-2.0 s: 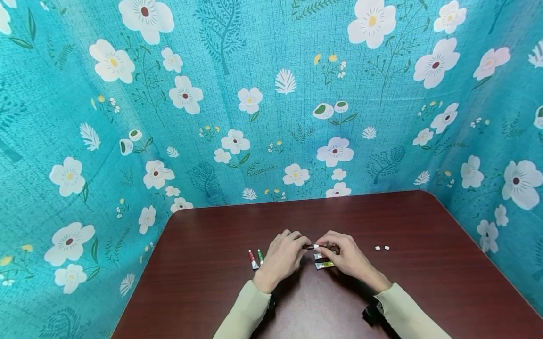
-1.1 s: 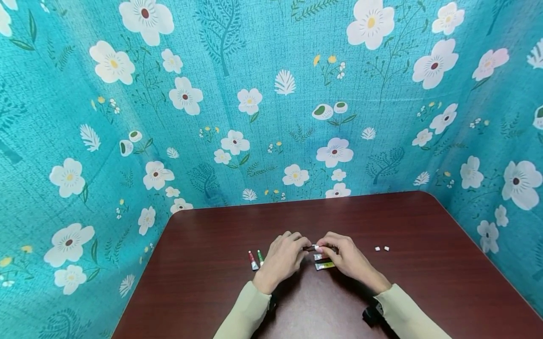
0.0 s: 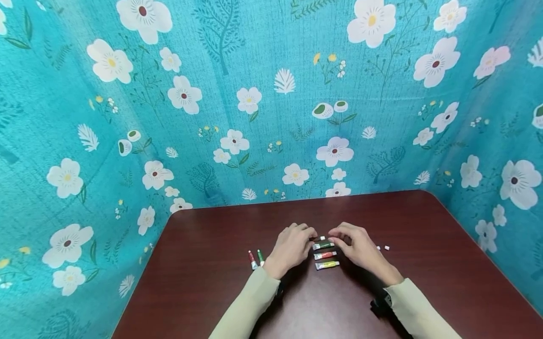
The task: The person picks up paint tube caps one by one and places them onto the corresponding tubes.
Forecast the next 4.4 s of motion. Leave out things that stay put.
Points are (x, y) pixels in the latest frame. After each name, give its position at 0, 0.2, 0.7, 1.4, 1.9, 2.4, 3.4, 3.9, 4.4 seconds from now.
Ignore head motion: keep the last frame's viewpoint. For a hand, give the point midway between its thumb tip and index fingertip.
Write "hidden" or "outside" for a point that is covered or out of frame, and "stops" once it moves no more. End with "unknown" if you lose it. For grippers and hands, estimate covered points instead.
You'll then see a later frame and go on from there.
dark brown paint tube: (316, 239) (318, 237) (324, 233) (326, 233) (325, 234) stops
small white cap: (322, 238) (324, 236) (330, 232) stops
left hand: (319, 240) (321, 238) (327, 234) (329, 233) (327, 235) (328, 236) (315, 232) (306, 233) (292, 235)
right hand: (334, 239) (337, 237) (346, 232) (360, 230) (369, 231) (374, 230) (381, 245) (382, 248) (381, 249)

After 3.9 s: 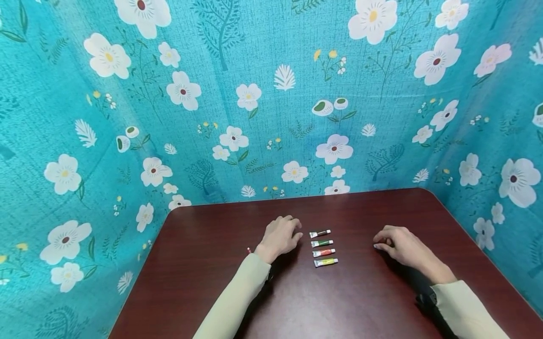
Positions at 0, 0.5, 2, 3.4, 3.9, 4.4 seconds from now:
left hand: (305, 231) (291, 233) (254, 249) (250, 260) (252, 258) (251, 255)

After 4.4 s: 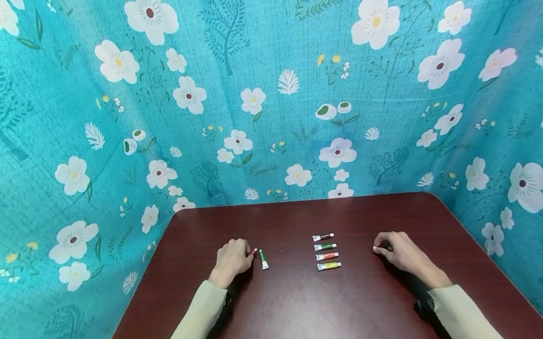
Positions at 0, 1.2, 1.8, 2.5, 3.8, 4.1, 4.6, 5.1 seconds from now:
red paint tube: (253, 252) (260, 246) (267, 246) (276, 245) (291, 244) (295, 244) (300, 247) (300, 247)
small white cap: (375, 249) (366, 244) (357, 243) (348, 242) (336, 244) (333, 245) stops
left hand: (255, 258) (264, 248) (270, 248) (280, 247) (295, 246) (299, 246) (303, 250) (303, 249)
right hand: (380, 250) (370, 245) (362, 245) (353, 244) (341, 246) (339, 247) stops

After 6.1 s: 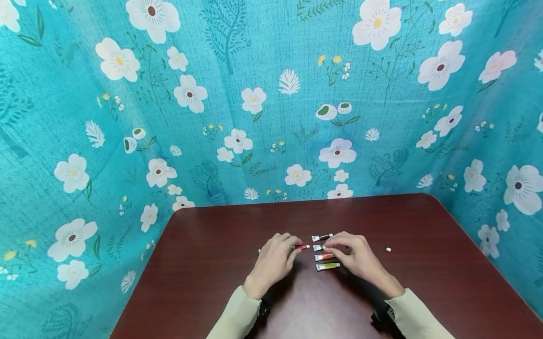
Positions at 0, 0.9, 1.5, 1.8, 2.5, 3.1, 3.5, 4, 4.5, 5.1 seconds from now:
red paint tube: (302, 247) (308, 250) stops
left hand: (306, 249) (311, 251) (313, 252) stops
right hand: (330, 250) (327, 252) (326, 253) (326, 254) (325, 254) (325, 254) (324, 254) (323, 257) stops

